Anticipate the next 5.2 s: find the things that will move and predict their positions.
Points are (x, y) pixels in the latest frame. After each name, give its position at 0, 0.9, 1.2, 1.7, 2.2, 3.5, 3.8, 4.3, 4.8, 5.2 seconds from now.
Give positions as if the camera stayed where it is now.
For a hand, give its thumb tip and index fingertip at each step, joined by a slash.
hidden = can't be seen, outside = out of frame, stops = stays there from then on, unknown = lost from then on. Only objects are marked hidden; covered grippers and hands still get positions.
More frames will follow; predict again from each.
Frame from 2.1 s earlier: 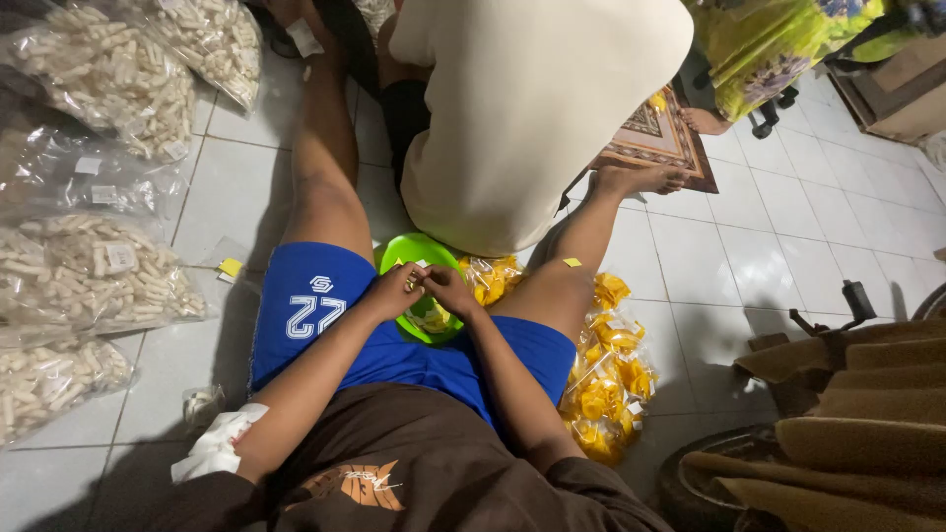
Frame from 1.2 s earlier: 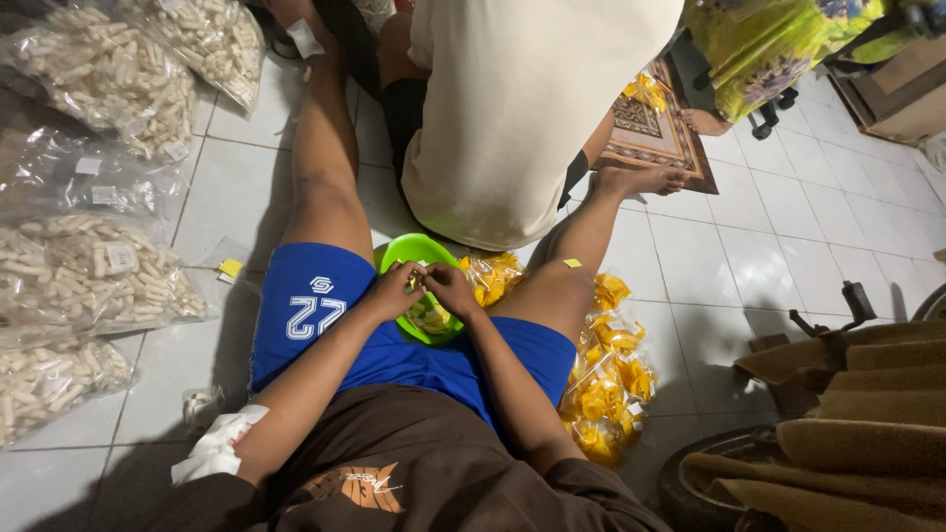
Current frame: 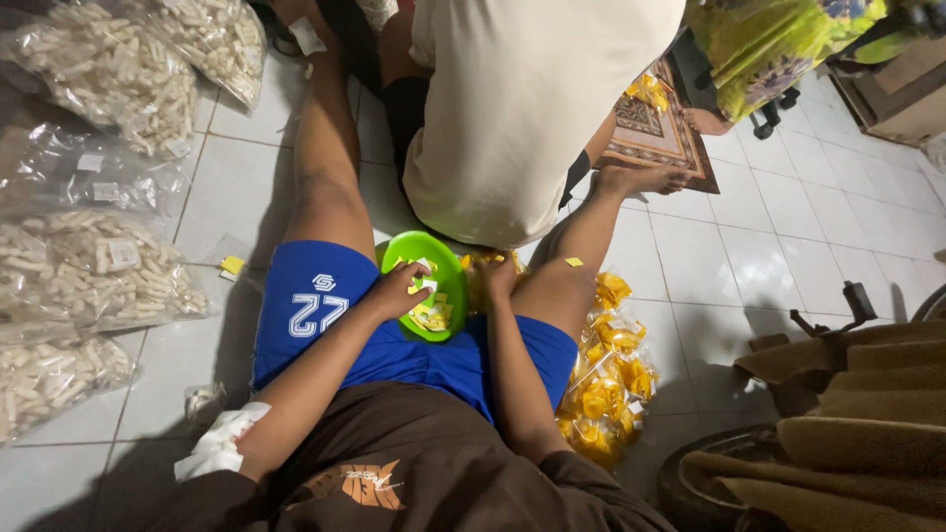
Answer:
small clear packet of yellow chips: (475, 267) (416, 253) (401, 249) (403, 251) (409, 256) (413, 291) stops
small white sticker label: hidden hidden hidden hidden (451, 261) (417, 267) stops
left hand: (430, 291)/(430, 275) (423, 260)/(410, 243) (406, 255)/(393, 247) (410, 257)/(395, 249) (411, 267)/(383, 227) (414, 273)/(411, 277) (416, 278)/(414, 281) stops
right hand: (475, 262)/(493, 250) (472, 245)/(461, 245) (424, 289)/(425, 287) (422, 294)/(423, 293) (459, 256)/(458, 254) (423, 271)/(420, 265) (422, 271)/(420, 266) (426, 276)/(423, 273) stops

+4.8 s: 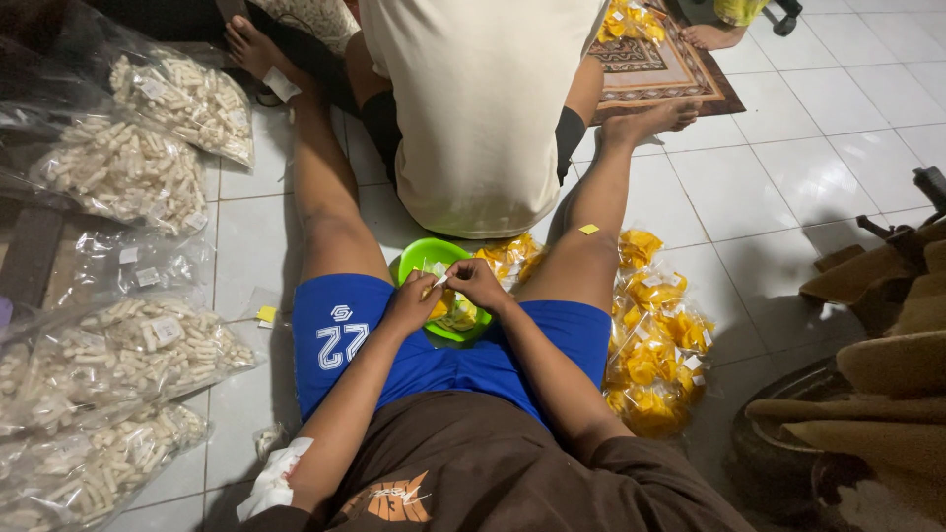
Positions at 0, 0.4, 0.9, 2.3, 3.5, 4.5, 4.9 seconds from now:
small clear packet of yellow chips: (439, 304) (439, 304) (439, 304) (425, 287) (421, 284) stops
yellow sticker backing paper: hidden hidden hidden hidden hidden (450, 270) (484, 239)
left hand: (441, 287)/(440, 291) (440, 290)/(439, 292) (441, 291)/(438, 294) (444, 286)/(439, 280) (436, 283)/(433, 278) (429, 280)/(423, 277) (429, 280)/(425, 276)
right hand: (445, 280)/(442, 280) (445, 280)/(443, 281) (445, 280)/(441, 282) (446, 277)/(441, 276) (442, 276)/(437, 272) (452, 266)/(446, 266) (491, 244)/(487, 245)

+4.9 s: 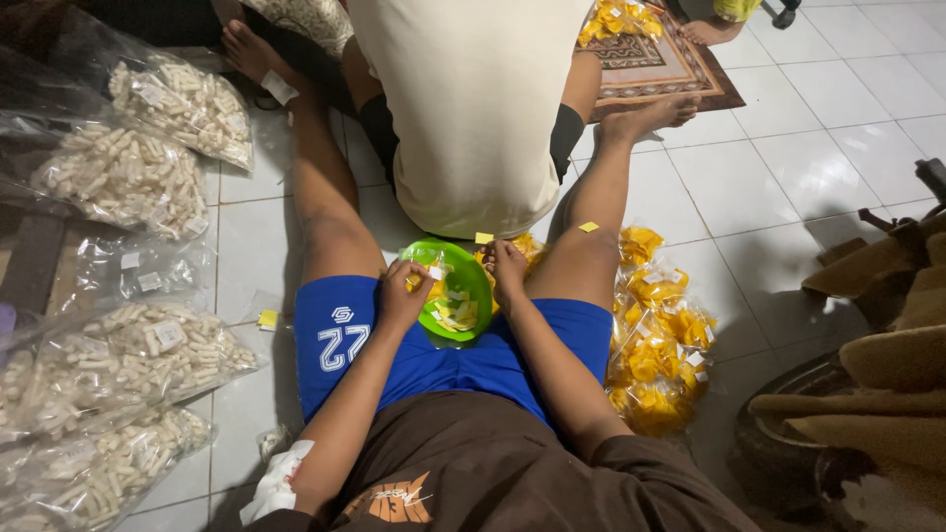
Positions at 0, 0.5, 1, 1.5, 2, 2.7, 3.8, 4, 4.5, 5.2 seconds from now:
small clear packet of yellow chips: (420, 278) (421, 279) (420, 281) (421, 282) (422, 283) (427, 288) (429, 291) stops
left hand: (429, 280)/(424, 276) (432, 281)/(429, 276) (432, 281)/(429, 276) (431, 282)/(429, 274) (432, 281)/(431, 274) (436, 284)/(438, 274) (441, 292)/(437, 281) stops
right hand: (490, 243)/(487, 244) (509, 237)/(523, 241) (433, 274)/(433, 269) (435, 279)/(432, 268) (434, 281)/(434, 268) (440, 271)/(437, 263) (440, 273)/(437, 267) stops

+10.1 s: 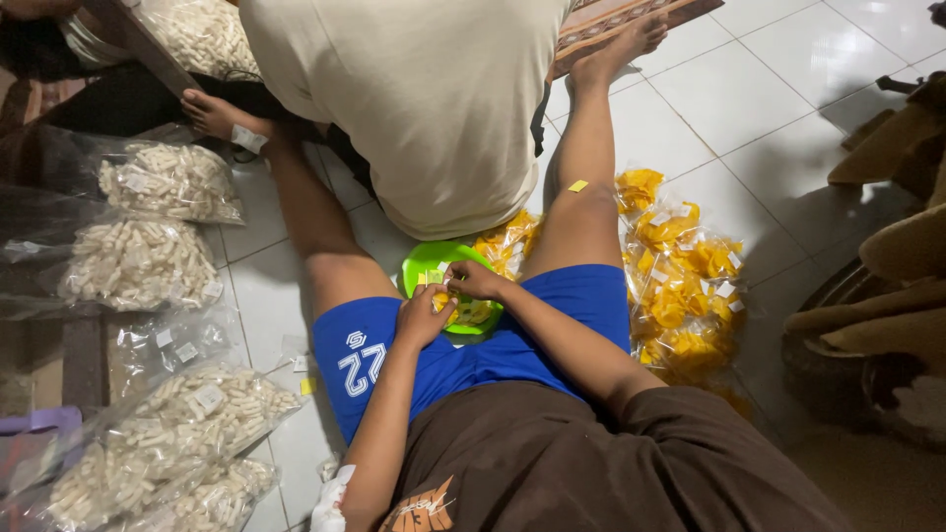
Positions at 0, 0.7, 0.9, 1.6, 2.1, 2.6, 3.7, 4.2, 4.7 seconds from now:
small clear packet of yellow chips: (442, 300) (441, 301) (441, 301) (442, 300) (442, 301) (442, 301) (428, 292) (378, 165) (375, 177)
small white sticker label: (446, 281) (447, 281) (447, 282) (448, 281) (446, 282) (447, 282) hidden (399, 155) (394, 163)
left hand: (455, 302)/(446, 291) (455, 303)/(446, 292) (456, 303)/(446, 292) (457, 302)/(447, 291) (455, 303)/(446, 292) (456, 304)/(447, 292) (427, 289)/(417, 281) (393, 173)/(376, 143) (392, 186)/(374, 155)
right hand: (445, 283)/(444, 282) (447, 285)/(445, 283) (447, 285)/(445, 284) (447, 284)/(445, 283) (446, 285)/(444, 283) (446, 285)/(445, 283) (448, 252)/(445, 248) (393, 154)/(389, 150) (390, 169)/(390, 156)

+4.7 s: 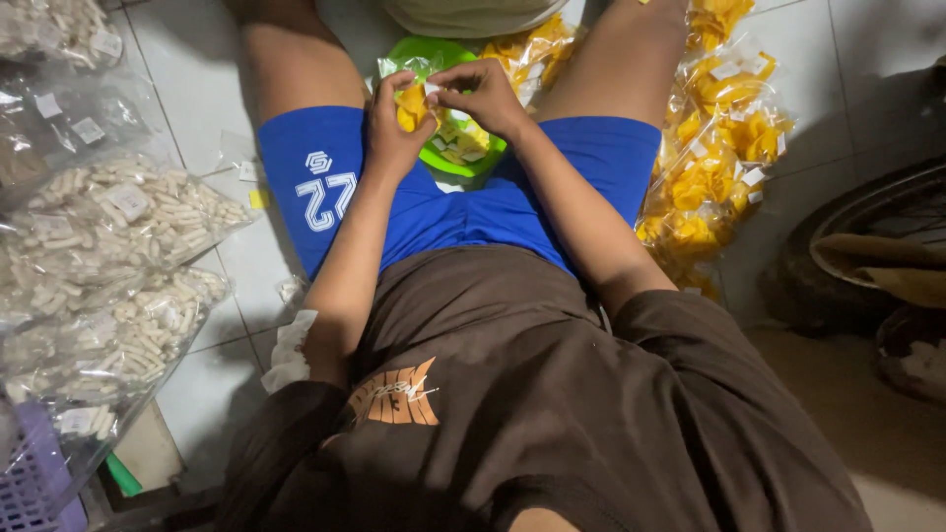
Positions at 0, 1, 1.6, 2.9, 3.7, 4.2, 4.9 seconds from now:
small clear packet of yellow chips: (411, 102) (428, 238) (428, 236) (429, 231) (430, 229) (436, 228) (443, 225)
small white sticker label: (432, 90) (440, 231) (442, 232) (434, 235) (437, 234) (437, 233) (448, 223)
left hand: (428, 115)/(413, 77) (444, 246)/(428, 218) (440, 245)/(427, 218) (441, 245)/(421, 219) (444, 242)/(423, 217) (437, 231)/(423, 217) (436, 233)/(418, 214)
right hand: (428, 95)/(428, 81) (441, 231)/(438, 222) (444, 230)/(444, 224) (440, 231)/(439, 228) (442, 227)/(443, 226) (435, 229)/(450, 192) (451, 213)/(447, 207)

